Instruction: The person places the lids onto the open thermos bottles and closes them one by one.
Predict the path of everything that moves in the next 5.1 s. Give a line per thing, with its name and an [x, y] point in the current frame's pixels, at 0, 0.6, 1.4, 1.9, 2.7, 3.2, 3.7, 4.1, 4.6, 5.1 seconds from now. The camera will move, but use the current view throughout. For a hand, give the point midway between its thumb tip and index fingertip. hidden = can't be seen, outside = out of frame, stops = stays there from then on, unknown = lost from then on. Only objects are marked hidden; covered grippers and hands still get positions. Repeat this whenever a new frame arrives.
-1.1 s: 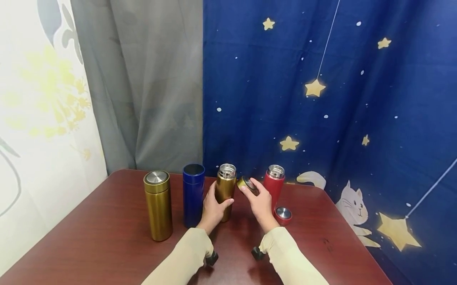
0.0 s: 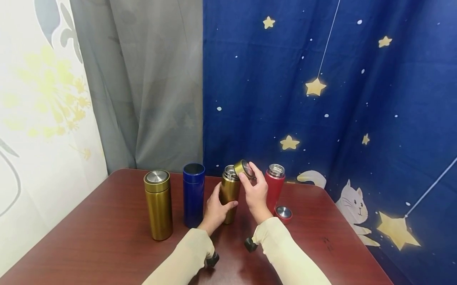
gold thermos lid: [243, 169] [240, 168] [233, 168] stops
right hand: [241, 169] [235, 166] [227, 169] [226, 170] [224, 167] [223, 169] stops

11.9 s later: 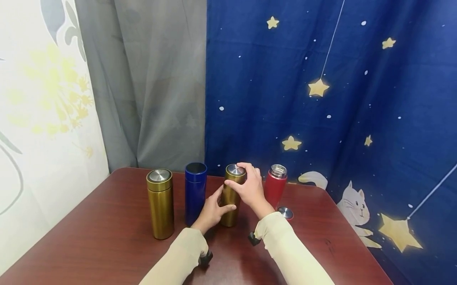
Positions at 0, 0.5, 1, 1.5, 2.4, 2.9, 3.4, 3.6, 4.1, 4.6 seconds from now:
left hand: [227, 194] [226, 194] [228, 194] [229, 193] [224, 193] [227, 194] [242, 200] [248, 200] [259, 197] [268, 188]
right hand: [227, 173] [229, 173] [228, 173] [229, 172] [247, 180] [249, 199] [263, 212] [272, 214] [280, 214] [276, 213]

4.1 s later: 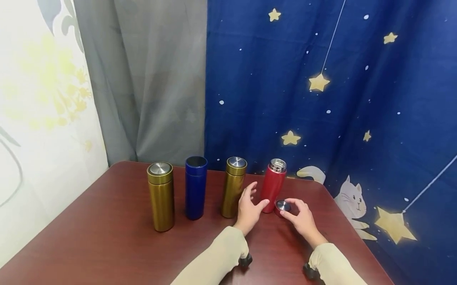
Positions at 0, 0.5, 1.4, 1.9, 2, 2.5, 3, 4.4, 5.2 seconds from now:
red thermos lid: [283, 207] [282, 207] [284, 209] [287, 206] [289, 205] [296, 196] [296, 185] [281, 166] [281, 167]
left hand: [258, 191] [267, 182] [268, 182] [269, 186] stops
right hand: [279, 207] [275, 206] [279, 210] [281, 205] [283, 203] [291, 194] [295, 183] [276, 163] [274, 164]

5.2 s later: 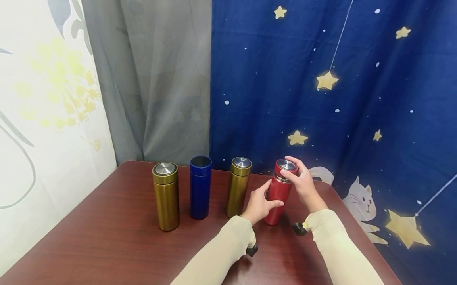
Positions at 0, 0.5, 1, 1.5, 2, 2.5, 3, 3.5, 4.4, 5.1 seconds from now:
right hand: [280, 164] [280, 168] [279, 169] [280, 169] [282, 171] stops

